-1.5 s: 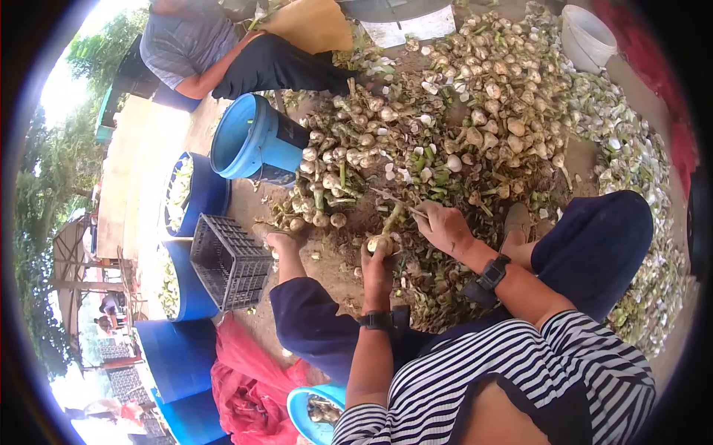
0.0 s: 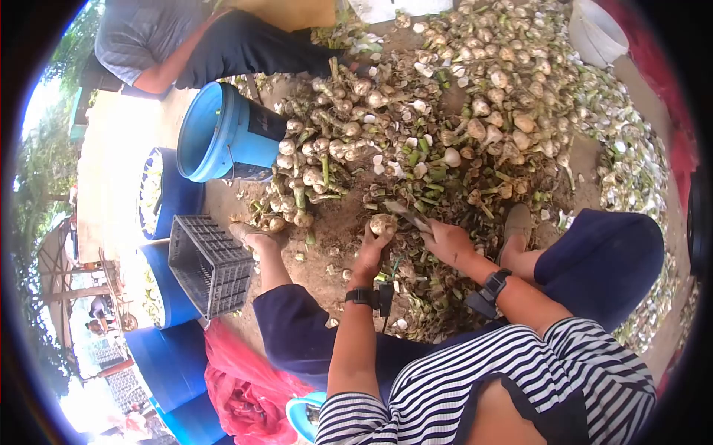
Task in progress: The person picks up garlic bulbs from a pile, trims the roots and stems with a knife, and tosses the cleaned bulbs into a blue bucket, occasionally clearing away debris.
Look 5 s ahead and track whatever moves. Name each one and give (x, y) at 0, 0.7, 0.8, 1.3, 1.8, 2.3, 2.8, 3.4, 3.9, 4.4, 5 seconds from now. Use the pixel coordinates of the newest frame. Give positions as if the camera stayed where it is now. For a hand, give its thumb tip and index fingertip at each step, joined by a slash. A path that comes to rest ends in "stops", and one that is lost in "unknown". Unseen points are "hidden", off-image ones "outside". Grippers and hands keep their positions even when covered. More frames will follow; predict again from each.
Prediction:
knife: (409, 216) (446, 221) (435, 228) (445, 225) (437, 216) (437, 214) (409, 209) (393, 259) (400, 227) (439, 221) (450, 204)
garlic bulb: (383, 225) (415, 267) (388, 265) (383, 259) hidden hidden hidden hidden hidden hidden hidden
garlic bulb: hidden hidden hidden hidden hidden (337, 198) (344, 230) (387, 286) (373, 281) (329, 33) hidden
left hand: (388, 228)/(385, 218) (428, 291)/(403, 256) (407, 283)/(388, 254) (368, 257)/(382, 244) (342, 186)/(311, 186) (350, 202)/(332, 195) (356, 233)/(348, 220) (411, 294)/(402, 270) (375, 279)/(372, 264) (328, 75)/(327, 51) (377, 187)/(366, 179)
right hand: (424, 236)/(430, 232) (450, 233)/(455, 229) (441, 241)/(446, 236) (451, 242)/(458, 244) (444, 235)/(448, 233) (441, 231)/(446, 225) (423, 233)/(429, 226) (419, 260)/(421, 253) (424, 246)/(427, 236) (446, 244)/(451, 248) (451, 223)/(454, 225)

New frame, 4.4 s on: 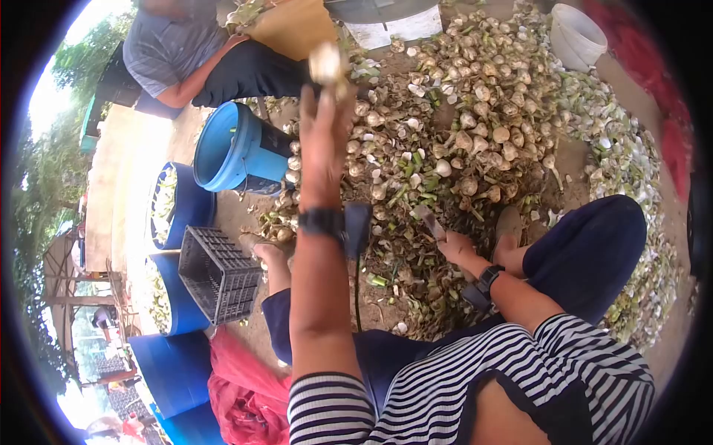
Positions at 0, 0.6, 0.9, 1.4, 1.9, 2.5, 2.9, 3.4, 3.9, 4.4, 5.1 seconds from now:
knife: (431, 224) (443, 209) (427, 202) (385, 250) (405, 217) (426, 233) (442, 221) (415, 209) (389, 251) (398, 213) (429, 225)
garlic bulb: hidden (371, 191) (372, 196) (382, 256) (365, 264) (373, 196) hidden hidden hidden hidden hidden
garlic bulb: hidden hidden hidden hidden hidden hidden (378, 203) (377, 219) (386, 257) (369, 260) hidden
left hand: (326, 93)/(326, 76) (376, 197)/(366, 191) (378, 200)/(373, 192) (396, 257)/(391, 249) (375, 268)/(361, 252) (381, 202)/(364, 185) (383, 216)/(389, 203) (382, 221)/(381, 214) (399, 259)/(394, 251) (381, 263)/(367, 248) (376, 183)/(352, 174)
right hand: (439, 245)/(444, 249) (443, 227)/(447, 229) (433, 219)/(435, 219) (410, 251)/(411, 243) (421, 238)/(424, 229) (438, 249)/(442, 251) (445, 237)/(452, 241) (425, 227)/(431, 228) (413, 251)/(416, 246) (415, 230)/(419, 224) (435, 241)/(438, 238)

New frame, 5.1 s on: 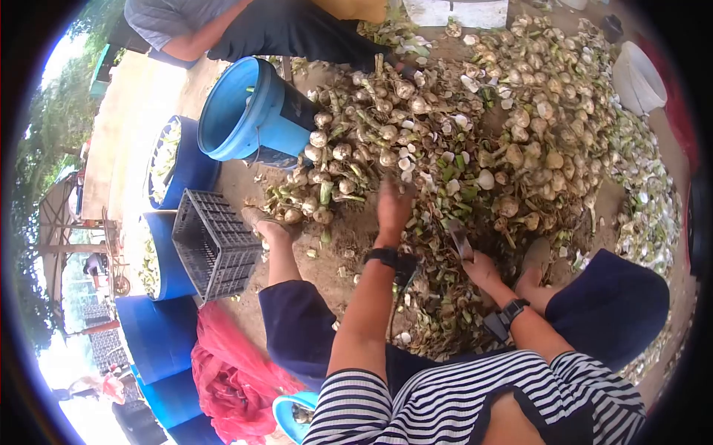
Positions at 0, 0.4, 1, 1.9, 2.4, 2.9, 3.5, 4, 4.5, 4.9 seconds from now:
knife: (460, 241) (462, 236) (421, 261) (438, 254) (459, 243) (462, 240) (433, 239) (466, 250) (433, 253) (474, 253)
garlic bulb: hidden (343, 187) (422, 258) (402, 283) (540, 152) hidden hidden hidden hidden hidden
garlic bulb: hidden hidden hidden hidden hidden (325, 211) (412, 244) (437, 308) (394, 280) (421, 280)
left hand: (417, 188)/(389, 169) (356, 193)/(353, 190) (435, 266)/(429, 254) (405, 279)/(404, 266) (427, 201)/(397, 177) (328, 206)/(318, 206) (420, 248)/(413, 232) (451, 318)/(443, 285) (396, 280)/(389, 260) (402, 279)/(419, 260)
right hand: (463, 261)/(465, 257) (464, 256)/(467, 252) (448, 271)/(452, 264) (456, 271)/(457, 261) (465, 263)/(470, 264) (463, 258)/(467, 258) (448, 256)/(452, 247) (469, 260)/(473, 256) (448, 274)/(453, 268) (474, 264)/(479, 262)

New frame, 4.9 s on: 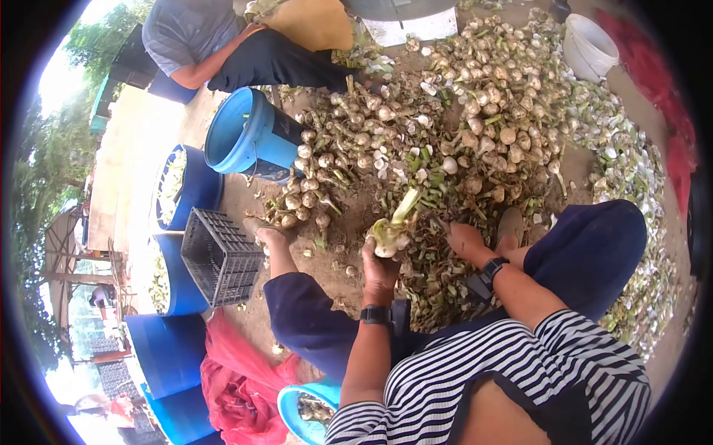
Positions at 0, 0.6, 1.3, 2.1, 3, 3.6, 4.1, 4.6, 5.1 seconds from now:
knife: (443, 225) (446, 219) (440, 218) (392, 237) (436, 231) (435, 217) (406, 209) (452, 222) (399, 207)
garlic bulb: (323, 220) (323, 220) (322, 216) (393, 234) (394, 206) hidden hidden hidden hidden
garlic bulb: hidden hidden hidden hidden hidden (322, 165) (380, 217) (410, 242) (373, 246)
left hand: (370, 235)/(384, 222) (381, 216)/(393, 206) (327, 212)/(318, 217) (407, 242)/(405, 238) (402, 203)/(395, 192) (338, 163)/(317, 158) (388, 219)/(383, 214) (424, 253)/(411, 229) (371, 242)/(375, 236)
right hand: (445, 234)/(450, 232) (449, 232)/(456, 233) (443, 231)/(450, 231) (417, 239)/(416, 232) (441, 244)/(445, 241) (438, 233)/(443, 232) (418, 224)/(423, 223) (449, 230)/(453, 226) (412, 219)/(415, 209)

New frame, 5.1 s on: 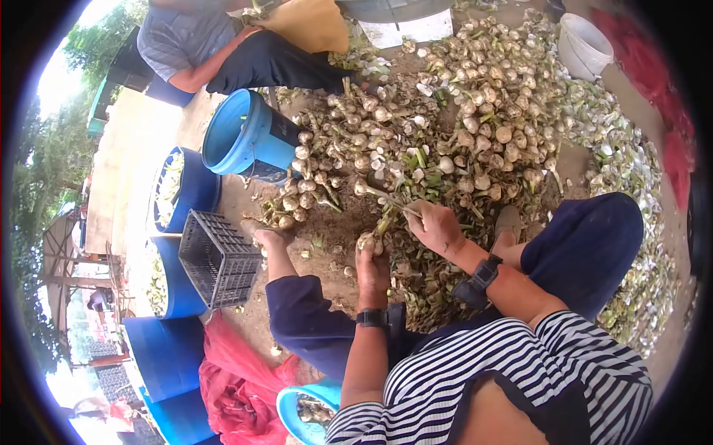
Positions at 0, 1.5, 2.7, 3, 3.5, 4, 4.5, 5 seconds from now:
knife: (397, 205) (388, 220) (424, 222) (426, 222) (441, 215) (423, 198) (384, 241) (418, 212)
garlic bulb: (361, 188) (389, 221) (383, 238) (347, 70) hidden hidden hidden hidden
garlic bulb: hidden hidden hidden hidden (354, 155) (385, 208) (381, 245) (378, 243)
left hand: (368, 240)/(373, 235) (403, 223)/(399, 220) (372, 225)/(379, 220) (332, 78)/(347, 71) (362, 161)/(365, 149) (384, 206)/(380, 206) (396, 245)/(395, 241) (390, 257)/(381, 232)
right hand: (409, 216)/(412, 207) (413, 227)/(414, 220) (435, 232)/(439, 230) (435, 242)/(439, 242) (444, 229)/(448, 229) (428, 216)/(432, 214) (408, 243)/(409, 236) (431, 230)/(435, 226)

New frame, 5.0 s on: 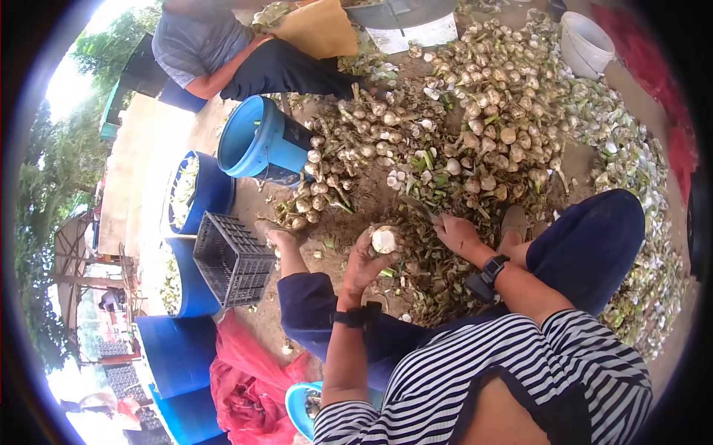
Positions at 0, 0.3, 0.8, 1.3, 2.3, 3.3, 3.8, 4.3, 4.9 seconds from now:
knife: (424, 211) (397, 194) (440, 233) (437, 223) (450, 220) (433, 221) (434, 220) (391, 220) (439, 219)
garlic bulb: (384, 240) (380, 248) (465, 160) hidden hidden hidden hidden hidden hidden
garlic bulb: hidden hidden hidden (338, 199) (411, 234) hidden hidden hidden hidden
garlic bulb: hidden hidden hidden hidden hidden (356, 183) (366, 204) (388, 226) (400, 245)
left hand: (396, 253)/(388, 229) (381, 243)/(380, 237) (432, 183)/(414, 161) (349, 198)/(336, 198) (419, 246)/(411, 225) (368, 174)/(347, 177) (371, 206)/(359, 199) (399, 229)/(395, 223) (414, 260)/(400, 232)
right hand: (437, 229)/(441, 225) (408, 211)/(411, 202) (442, 243)/(448, 243) (441, 236)/(448, 237) (451, 232)/(457, 229) (439, 236)/(444, 234) (438, 235)/(444, 235) (411, 229)/(415, 224) (443, 227)/(448, 226)

